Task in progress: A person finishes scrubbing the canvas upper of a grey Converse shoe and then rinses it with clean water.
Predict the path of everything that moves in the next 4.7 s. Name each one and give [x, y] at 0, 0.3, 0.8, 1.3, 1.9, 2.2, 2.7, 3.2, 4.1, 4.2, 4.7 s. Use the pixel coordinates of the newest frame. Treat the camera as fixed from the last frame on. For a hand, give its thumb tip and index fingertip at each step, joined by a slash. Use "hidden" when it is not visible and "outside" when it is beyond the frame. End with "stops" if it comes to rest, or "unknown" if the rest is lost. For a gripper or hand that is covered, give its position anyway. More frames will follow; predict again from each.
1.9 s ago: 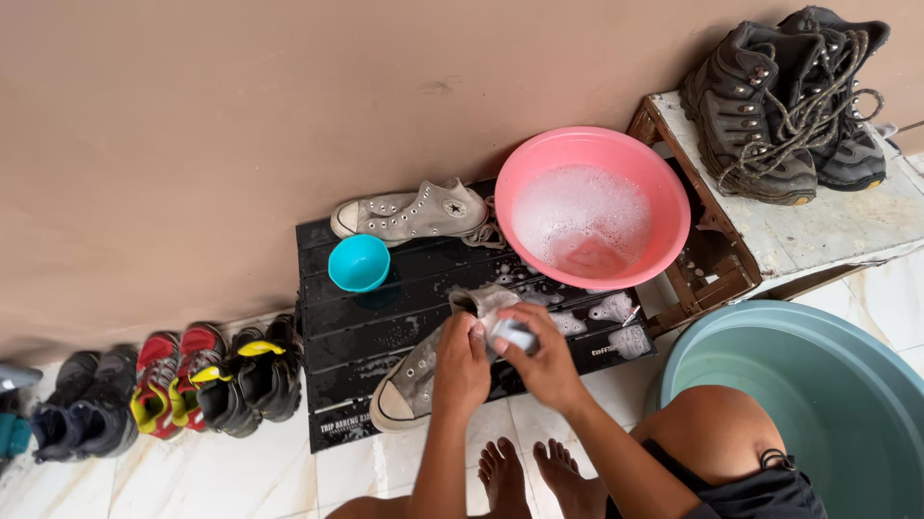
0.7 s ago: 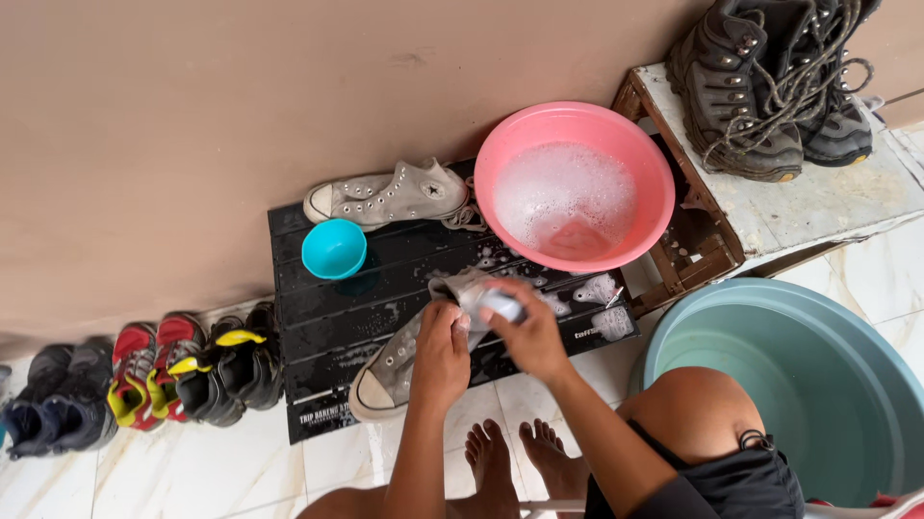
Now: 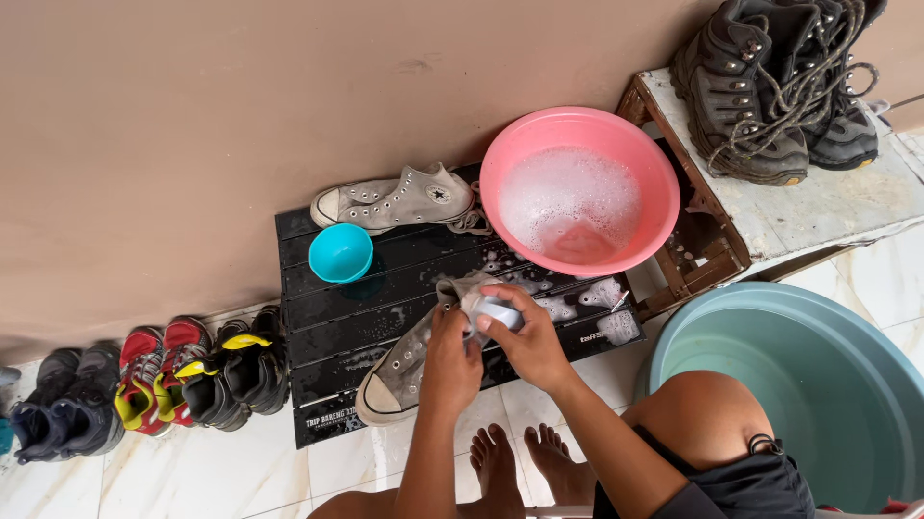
small white-grey scrub brush: [497, 316] [508, 304] [511, 297] [513, 295] [507, 304] [496, 311] [503, 305] [514, 299] [571, 228] [572, 235] [558, 231]
left hand: [475, 338]/[473, 334] [480, 332]/[478, 334] [482, 331]/[476, 329] [477, 338]/[477, 338] [484, 338]/[478, 343] [478, 336]/[482, 333] [480, 332]/[468, 346] [474, 326]/[467, 342] [471, 314]/[465, 317] [471, 315]/[462, 325] [470, 347]/[464, 359]
right hand: [474, 317]/[482, 291] [489, 311]/[497, 287] [491, 303]/[499, 278] [491, 300]/[500, 273] [483, 313]/[488, 287] [481, 316]/[480, 288] [483, 312]/[486, 286] [494, 303]/[500, 281] [559, 243]/[561, 221] [561, 249]/[564, 230] [549, 238]/[551, 221]

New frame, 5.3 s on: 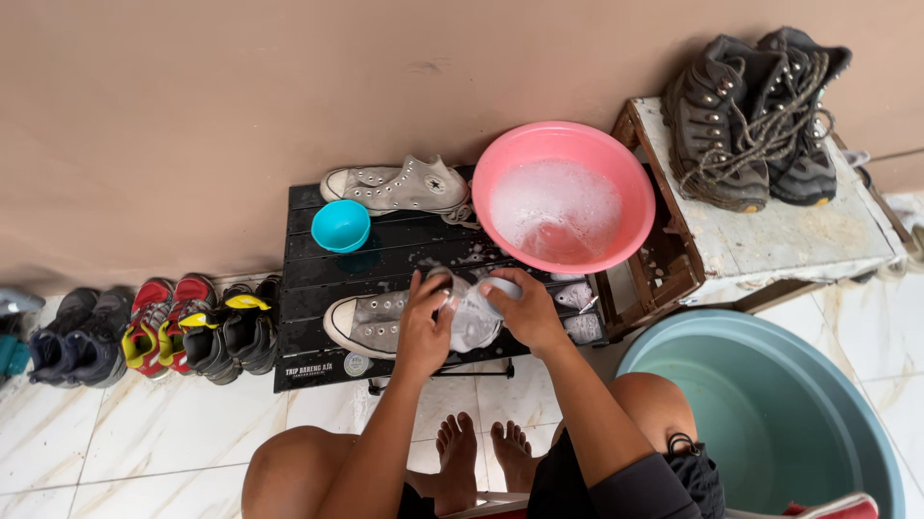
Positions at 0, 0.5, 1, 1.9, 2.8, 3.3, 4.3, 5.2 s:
grey Converse high-top shoe: [410, 320] [409, 296] stops
small white-grey scrub brush: [500, 288] [490, 294] [490, 282] [482, 291] [466, 293] [460, 297] [471, 287] [475, 296]
left hand: [454, 297]/[459, 299] [440, 292]/[443, 315] [441, 309]/[435, 315] [442, 295]/[439, 303] [450, 315]/[444, 295] [441, 311]/[441, 288] [442, 306]/[443, 269] [447, 309]/[445, 308]
right hand: [484, 283]/[493, 275] [473, 292]/[482, 279] [476, 281]/[489, 263] [467, 296]/[474, 271] [447, 296]/[455, 272] [440, 296]/[449, 273] [457, 290]/[462, 267] [462, 293]/[471, 273]

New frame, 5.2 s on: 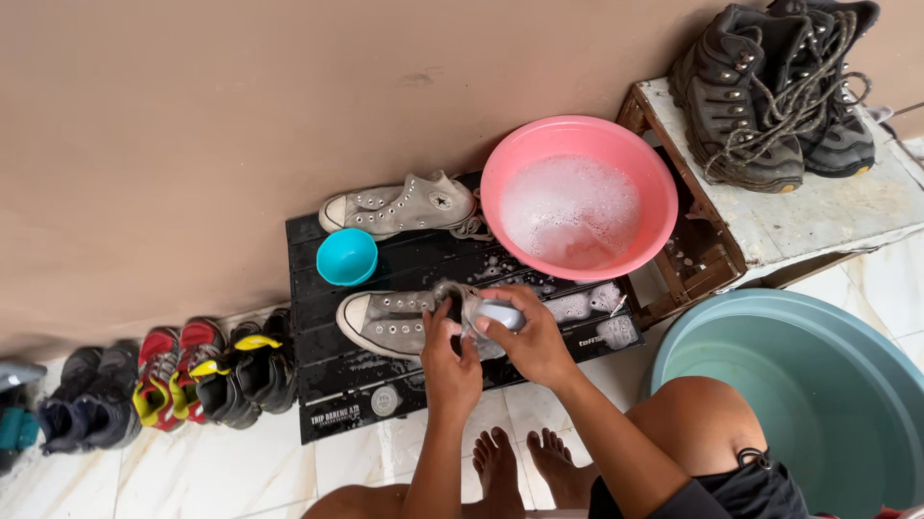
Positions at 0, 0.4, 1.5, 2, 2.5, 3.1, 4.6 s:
small white-grey scrub brush: [497, 316] [518, 300] [509, 307] [520, 296] [520, 298] [516, 299] [508, 312]
right hand: [482, 315]/[489, 292] [504, 300]/[512, 284] [497, 308]/[496, 291] [504, 292]/[504, 287] [507, 296]/[511, 281] [505, 298]/[510, 282] [494, 317]/[497, 289]

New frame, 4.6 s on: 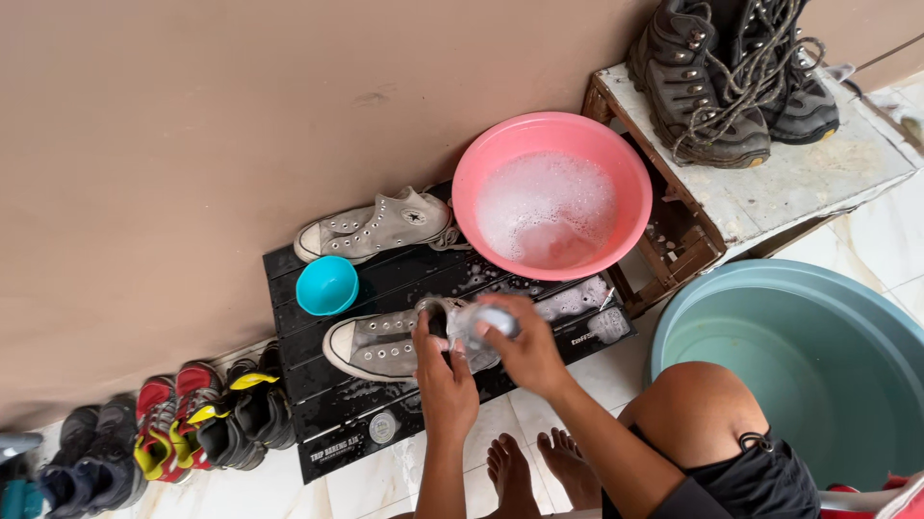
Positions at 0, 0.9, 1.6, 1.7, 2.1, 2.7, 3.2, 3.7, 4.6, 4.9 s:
grey Converse high-top shoe: [410, 343] [412, 343] [410, 345] [409, 344] [410, 341] [411, 342] [411, 343] [410, 343] [430, 338] [442, 326]
small white-grey scrub brush: [494, 321] [504, 310] [478, 319] [490, 309] [477, 323] [489, 309] [487, 312] [504, 309] [547, 218] [543, 231]
left hand: [455, 344]/[450, 340] [461, 346]/[452, 359] [460, 353]/[447, 356] [463, 352]/[451, 356] [458, 354]/[448, 355] [463, 355]/[454, 360] [461, 352]/[452, 360] [462, 349]/[454, 352] [454, 350]/[438, 372] [433, 366]/[435, 370]
right hand: [481, 328]/[480, 299] [491, 309]/[494, 290] [468, 323]/[466, 301] [473, 313]/[480, 291] [469, 335]/[464, 306] [474, 315]/[477, 291] [478, 319]/[475, 296] [490, 311]/[496, 291] [531, 235]/[541, 210] [534, 250]/[542, 217]

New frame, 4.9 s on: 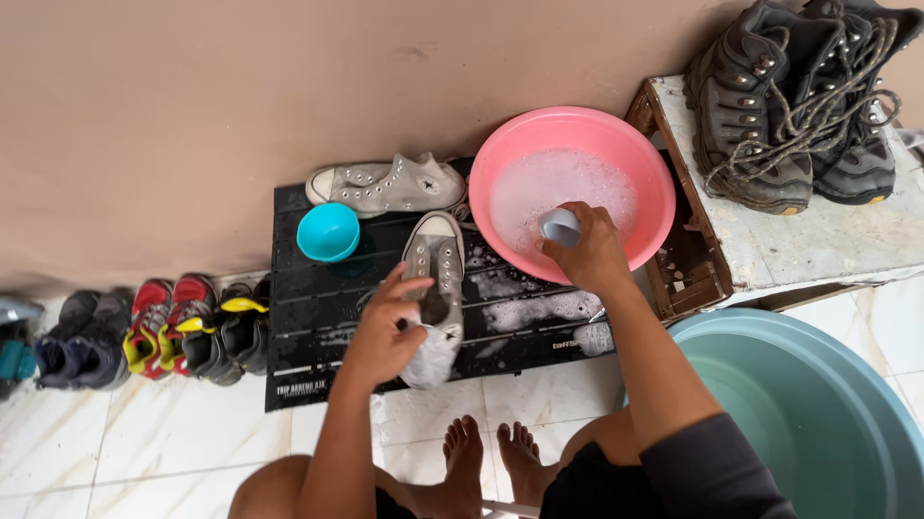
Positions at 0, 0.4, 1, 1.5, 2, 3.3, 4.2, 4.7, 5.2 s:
small white-grey scrub brush: [559, 228] [562, 234] [422, 325] [426, 314] [441, 305] [428, 332] [439, 304] [411, 329] [414, 328]
left hand: [415, 332]/[416, 336] [419, 313]/[413, 320] [404, 303]/[417, 324] [399, 350]/[402, 341] [406, 353]/[407, 353] [403, 341]/[397, 343] [401, 341]/[410, 310] [422, 366]/[418, 307] [415, 352]/[376, 296]
right hand: [545, 244]/[562, 214] [557, 248]/[557, 215] [408, 349]/[405, 309] [419, 333]/[411, 299] [435, 319]/[426, 294] [420, 355]/[414, 322] [429, 319]/[430, 289] [396, 349]/[395, 316] [398, 346]/[396, 316]

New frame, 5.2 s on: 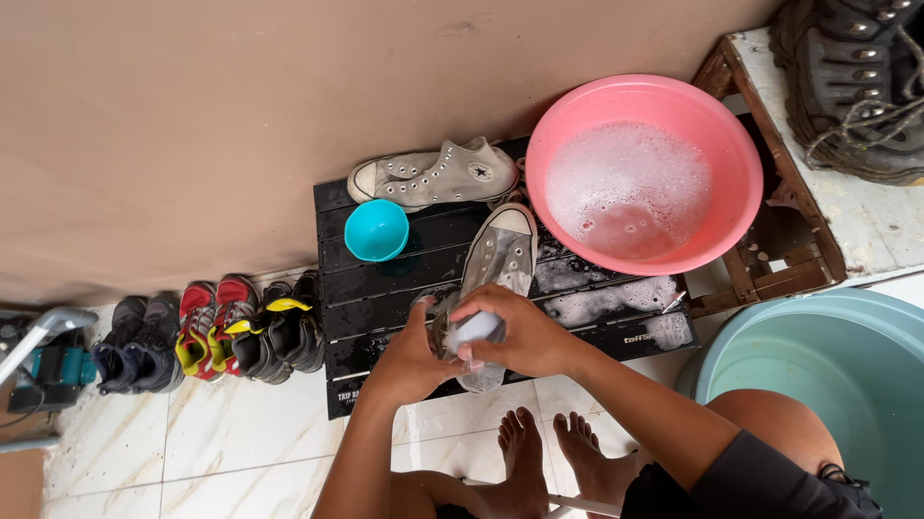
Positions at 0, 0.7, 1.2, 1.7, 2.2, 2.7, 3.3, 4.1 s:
small white-grey scrub brush: [475, 332] [478, 325] [477, 324] [474, 314] [486, 288] [490, 299] [485, 335] [489, 336]
left hand: [479, 358]/[427, 298] [476, 352]/[437, 294] [468, 364]/[456, 291] [473, 368]/[453, 294] [467, 356]/[450, 282] [463, 347]/[433, 295] [490, 374]/[435, 332] [480, 378]/[434, 321]
right hand: [460, 351]/[454, 319] [467, 348]/[458, 313] [463, 345]/[453, 308] [469, 334]/[453, 299] [472, 309]/[469, 269] [476, 318]/[477, 281] [470, 357]/[459, 329] [482, 360]/[468, 328]

